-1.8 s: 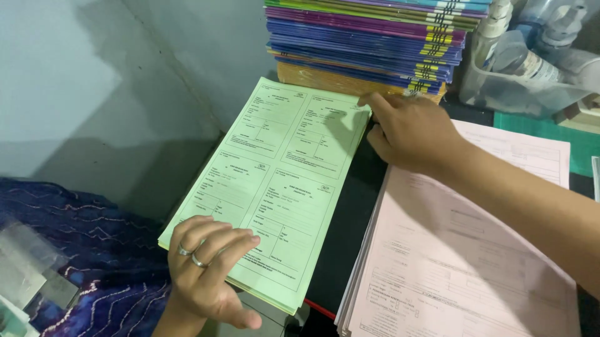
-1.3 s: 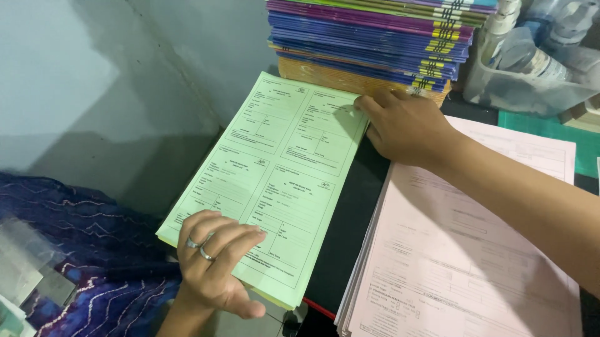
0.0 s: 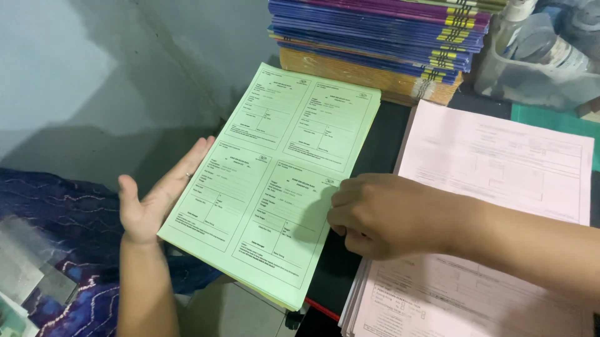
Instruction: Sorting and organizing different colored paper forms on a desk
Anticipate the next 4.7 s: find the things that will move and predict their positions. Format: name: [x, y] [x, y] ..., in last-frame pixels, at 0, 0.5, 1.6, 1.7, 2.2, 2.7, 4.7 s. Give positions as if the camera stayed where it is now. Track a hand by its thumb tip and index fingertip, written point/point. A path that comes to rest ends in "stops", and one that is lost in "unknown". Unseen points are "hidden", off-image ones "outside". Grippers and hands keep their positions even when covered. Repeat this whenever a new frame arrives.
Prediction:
green four-panel form: [274, 170] [275, 170] [281, 160] [280, 162] [424, 154] stops
left hand: [124, 177]/[208, 143] [141, 168]/[211, 137] [201, 94]/[250, 86] [198, 96]/[245, 86] outside/[391, 247] [343, 334]/[411, 262] outside
right hand: [350, 232]/[365, 234] [353, 240]/[361, 245] [387, 157]/[379, 146] [393, 163]/[386, 149] [570, 305]/[586, 238] outside outside

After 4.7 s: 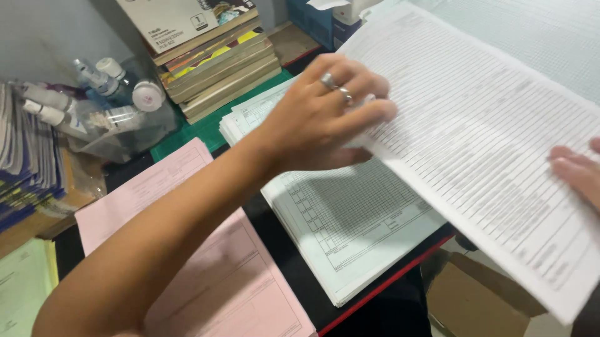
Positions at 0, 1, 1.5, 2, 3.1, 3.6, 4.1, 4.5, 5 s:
white checklist form: [473, 140] [340, 167] [342, 169] [342, 168] [349, 177] stops
pale blue grid form: [534, 37] [534, 37] [534, 37] [534, 37] [534, 37] [514, 25] [501, 53] [508, 40] [522, 21]
left hand: [386, 140]/[387, 113] [237, 175]/[250, 94] [247, 168]/[259, 81] [244, 172]/[265, 87] [283, 107]/[341, 41] [441, 46]/[490, 38] [392, 31]/[402, 47] [453, 52]/[447, 61] [415, 25]/[424, 22]
right hand: [558, 161]/[559, 155] [400, 241]/[382, 194] [412, 251]/[403, 147] [409, 250]/[395, 159] [428, 259]/[419, 165] [428, 257]/[419, 166] [422, 211]/[424, 168] [416, 216]/[420, 172] [422, 211]/[425, 169]

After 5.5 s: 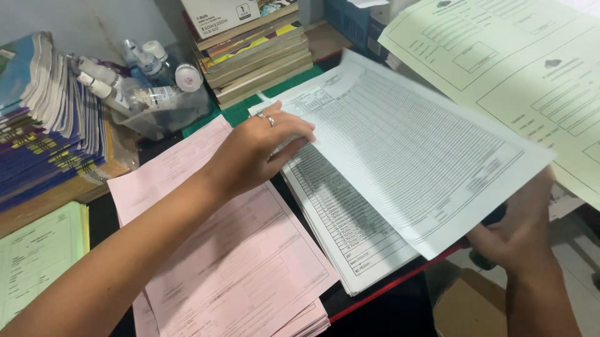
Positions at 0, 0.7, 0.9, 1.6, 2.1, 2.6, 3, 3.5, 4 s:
pale blue grid form: [412, 150] [361, 163] [367, 165] [362, 168] [352, 166] [360, 172] [356, 165] stops
left hand: [305, 143]/[310, 140] [299, 152]/[295, 62] [306, 140]/[294, 64] [275, 174]/[288, 80] [272, 184]/[290, 83] [286, 176]/[293, 77] [316, 117]/[299, 66] [321, 82]/[316, 79] [252, 158]/[281, 78]
right hand: [457, 204]/[477, 152] [430, 268]/[434, 166] [430, 254]/[432, 166] [433, 247]/[435, 169] [405, 202]/[408, 136] [408, 206]/[409, 135] [418, 259]/[417, 150] [421, 244]/[430, 157] [426, 253]/[427, 152]

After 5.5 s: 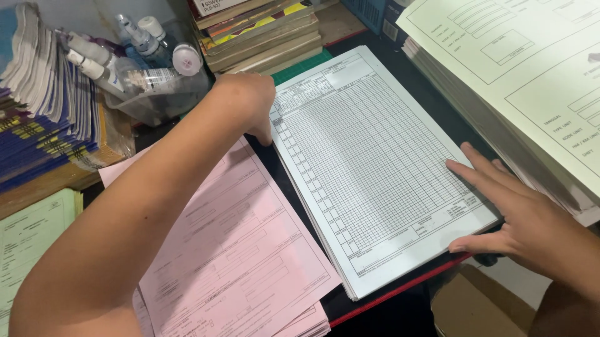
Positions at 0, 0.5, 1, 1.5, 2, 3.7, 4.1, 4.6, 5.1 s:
pink form sheet: [223, 229] [223, 229] [223, 229] [226, 222] [217, 231] [246, 210] stops
pale blue grid form: [373, 167] [351, 155] [351, 155] [351, 155] [351, 155] [351, 155] hidden hidden hidden
green two-panel form: [532, 64] [532, 64] [532, 64] [532, 64] [532, 64] hidden outside outside outside
left hand: [264, 141]/[257, 117] [189, 187]/[186, 117] outside/[125, 298] outside/[123, 299] outside/[120, 302] outside outside outside outside
right hand: [451, 250]/[447, 163] [416, 306]/[416, 198] outside/[268, 235] [293, 332]/[267, 234] outside/[254, 270] unknown

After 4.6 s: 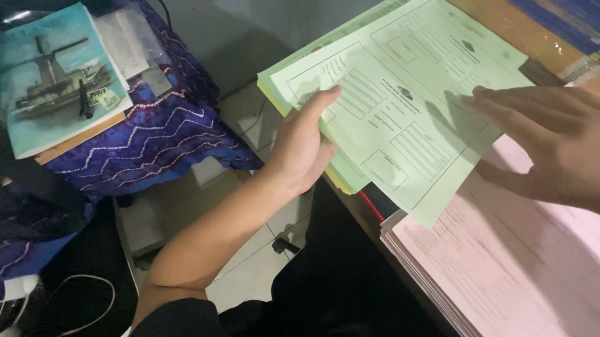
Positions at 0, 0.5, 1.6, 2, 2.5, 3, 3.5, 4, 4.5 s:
green two-panel form: [408, 94] [391, 86] [401, 85] [401, 81] [422, 62] [413, 62] [395, 74] [393, 85] [398, 85]
left hand: [337, 91]/[363, 89] [322, 82]/[303, 17] outside [378, 4]/outside [335, 74]/[319, 34] [328, 83]/[322, 37] [333, 78]/[315, 21] outside outside
right hand: [464, 166]/[467, 101] [484, 115]/[456, 105] [502, 115]/[507, 119] [494, 103]/[500, 111] [426, 145]/[453, 148] [380, 184]/[374, 103] [447, 131]/[485, 59] [444, 134]/[489, 57] [445, 135]/[505, 57]

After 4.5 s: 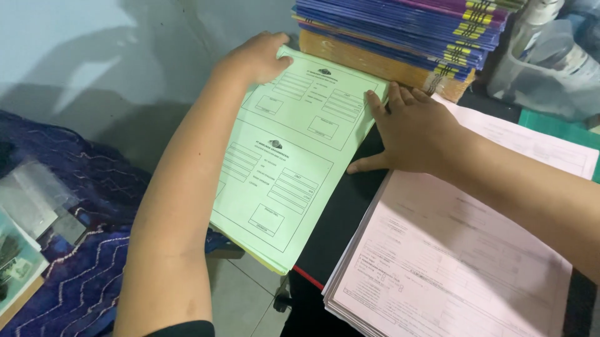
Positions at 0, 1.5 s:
left hand: [290, 58]/[286, 43] [213, 127]/[234, 105]
right hand: [349, 174]/[368, 89] [336, 232]/[349, 237]

